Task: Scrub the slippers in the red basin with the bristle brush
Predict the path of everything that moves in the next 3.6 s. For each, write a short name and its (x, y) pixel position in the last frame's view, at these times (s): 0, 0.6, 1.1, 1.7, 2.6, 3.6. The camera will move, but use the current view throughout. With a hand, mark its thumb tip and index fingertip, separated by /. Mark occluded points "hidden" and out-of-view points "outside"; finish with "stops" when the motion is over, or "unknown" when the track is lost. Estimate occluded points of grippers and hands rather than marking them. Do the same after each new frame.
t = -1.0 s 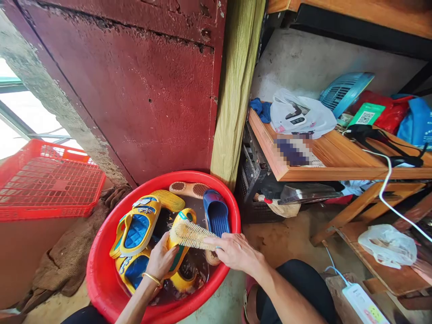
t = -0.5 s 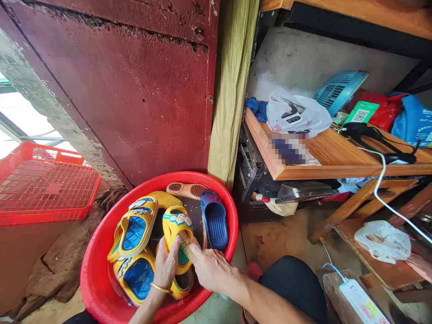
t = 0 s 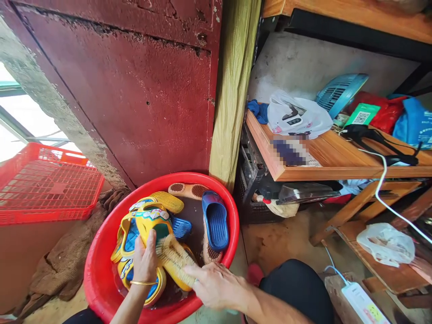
bristle scrub brush: (178, 259) (191, 249) (196, 246) (202, 230) (203, 222) (205, 221)
yellow cartoon slipper with green insole: (179, 236) (179, 238) (170, 232) (181, 235) (179, 232) (119, 229)
right hand: (198, 284)/(185, 274) (198, 264)/(187, 252) (211, 265)/(196, 257) (213, 250)/(203, 234) (213, 240)/(204, 227) (210, 234)/(206, 220)

